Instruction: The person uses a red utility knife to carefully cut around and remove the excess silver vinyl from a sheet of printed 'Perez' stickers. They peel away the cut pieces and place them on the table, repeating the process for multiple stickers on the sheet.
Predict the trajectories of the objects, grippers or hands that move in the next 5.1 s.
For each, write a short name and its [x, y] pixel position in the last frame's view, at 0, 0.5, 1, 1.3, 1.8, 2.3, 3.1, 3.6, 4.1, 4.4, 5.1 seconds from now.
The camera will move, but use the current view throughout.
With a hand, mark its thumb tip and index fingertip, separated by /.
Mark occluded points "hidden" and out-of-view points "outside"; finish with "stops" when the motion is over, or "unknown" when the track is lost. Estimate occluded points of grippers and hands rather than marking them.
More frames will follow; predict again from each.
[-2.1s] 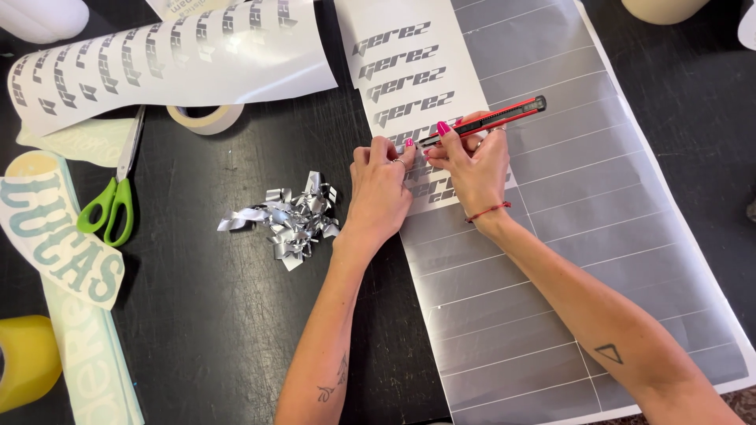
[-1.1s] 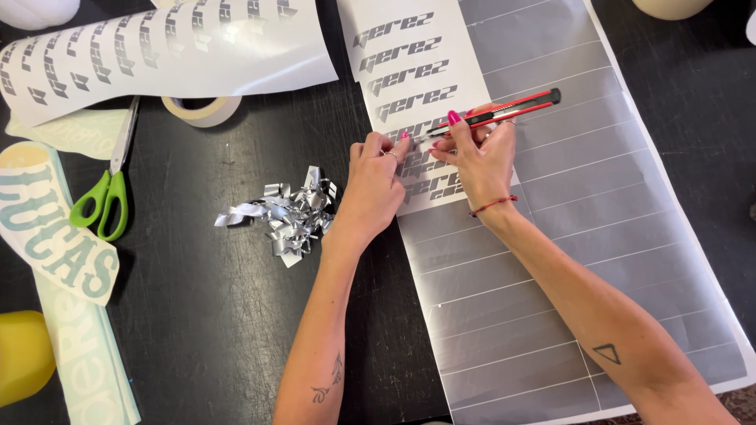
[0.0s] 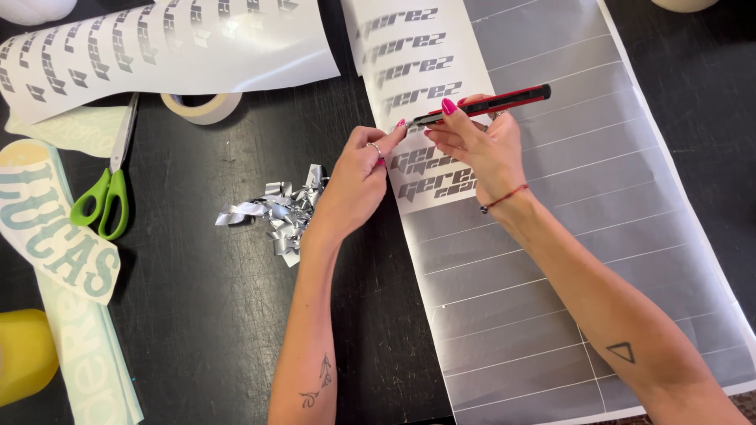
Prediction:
red and black utility knife: [482, 106] [377, 142] [402, 158] [509, 145] [559, 116] [575, 101] [601, 94] [587, 91] [593, 95] [585, 94] [578, 100]
left hand: [376, 167]/[406, 128] [280, 246]/[306, 202] [316, 234]/[318, 220] [259, 179]/[273, 210] [475, 252]/[478, 197] [423, 203]/[420, 164] [506, 153]/[500, 113] [484, 149]/[495, 111] [486, 151]/[493, 117] [485, 149]/[494, 116] [465, 153]/[477, 124]
right hand: [446, 103]/[460, 105] [337, 159]/[350, 154] [375, 176]/[380, 169] [467, 158]/[471, 153] [519, 113]/[526, 112] [532, 91]/[542, 90] [557, 89]/[572, 95] [547, 84]/[559, 89] [551, 91]/[561, 93] [541, 92]/[554, 95] [536, 96]/[546, 98]

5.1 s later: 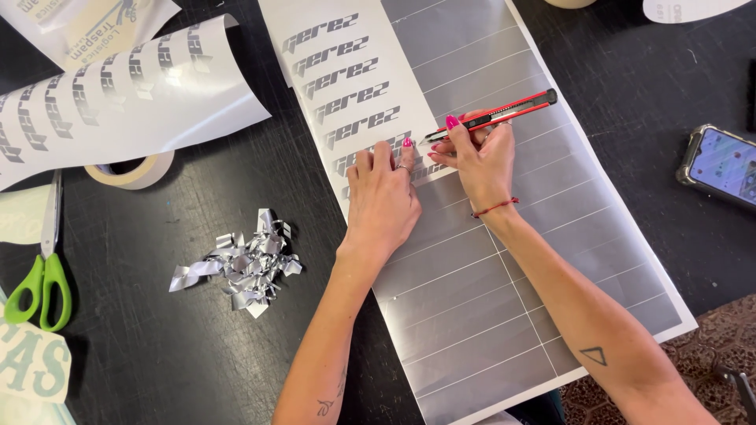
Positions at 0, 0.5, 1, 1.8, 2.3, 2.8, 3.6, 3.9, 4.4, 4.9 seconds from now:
red and black utility knife: [491, 117] [476, 121] [466, 121] [464, 123] [466, 129] [468, 132] [459, 136] [462, 134] stops
left hand: [400, 183]/[406, 151] [396, 185]/[405, 152] [377, 189]/[390, 154] [380, 199]/[395, 163] [371, 202]/[392, 168] [362, 190]/[383, 154] [348, 171]/[345, 170] [246, 215]/[245, 214] [258, 243]/[256, 239] [275, 231]/[255, 233]
right hand: [453, 119]/[464, 118] [436, 123]/[448, 123] [425, 121]/[437, 121] [432, 135]/[440, 132] [434, 137]/[436, 141] [434, 129]/[435, 133] [426, 136]/[423, 149] [428, 133]/[426, 142] stops

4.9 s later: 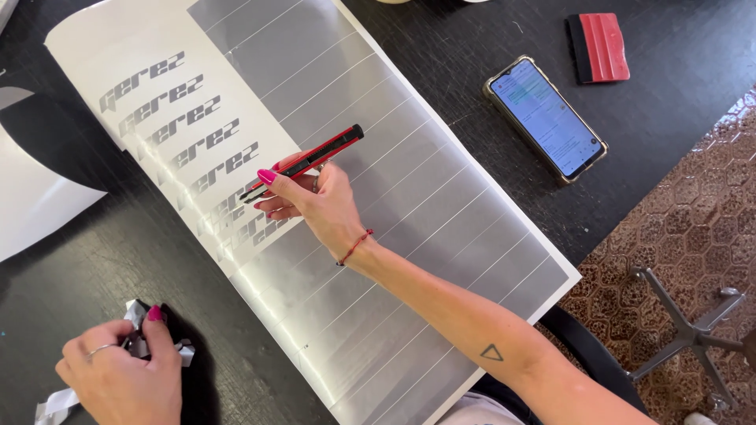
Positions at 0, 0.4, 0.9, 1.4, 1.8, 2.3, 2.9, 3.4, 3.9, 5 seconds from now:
red and black utility knife: [304, 163] [301, 165] [295, 166] [298, 168] [295, 170] [298, 164] [310, 148] [279, 181] [273, 174] [252, 181]
left hand: [149, 315]/[123, 327] [143, 318]/[139, 316] [193, 310]/[143, 318] [235, 308]/[238, 304] [199, 314]/[184, 322] [128, 332]/[115, 334] [89, 352]/[83, 355] [214, 262]/[179, 235] [228, 250]/[206, 218] [218, 260]/[195, 223]
right hand: [261, 176]/[272, 179] [257, 177]/[269, 180] [252, 179]/[265, 181] [254, 181]/[264, 184] [254, 180]/[264, 183] [258, 177]/[266, 178] [279, 153]/[284, 148] [232, 193]/[250, 184] [228, 187]/[248, 179] [202, 195]/[230, 185]

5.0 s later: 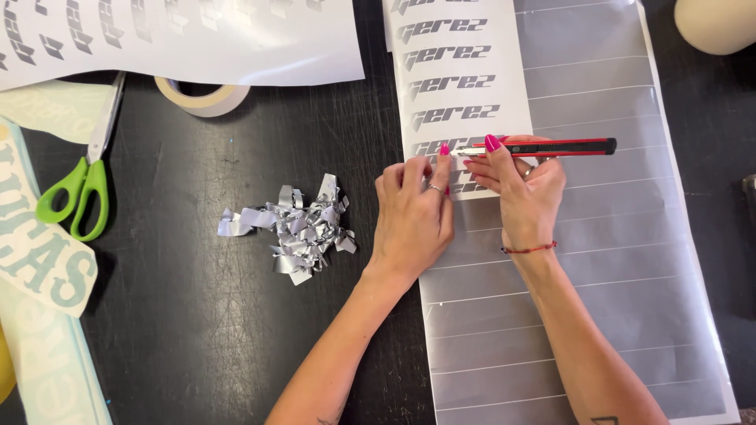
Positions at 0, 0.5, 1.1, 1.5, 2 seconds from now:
red and black utility knife: [536, 148] [532, 147] [527, 150] [523, 156] [419, 220]
left hand: [440, 194]/[447, 152] [439, 199]/[438, 162] [440, 200]/[438, 161] [417, 205]/[425, 157] [380, 267]/[379, 249]
right hand: [488, 135]/[501, 138] [483, 140]/[499, 142] [476, 141]/[499, 149] [470, 144]/[480, 144] [408, 231]/[403, 222]

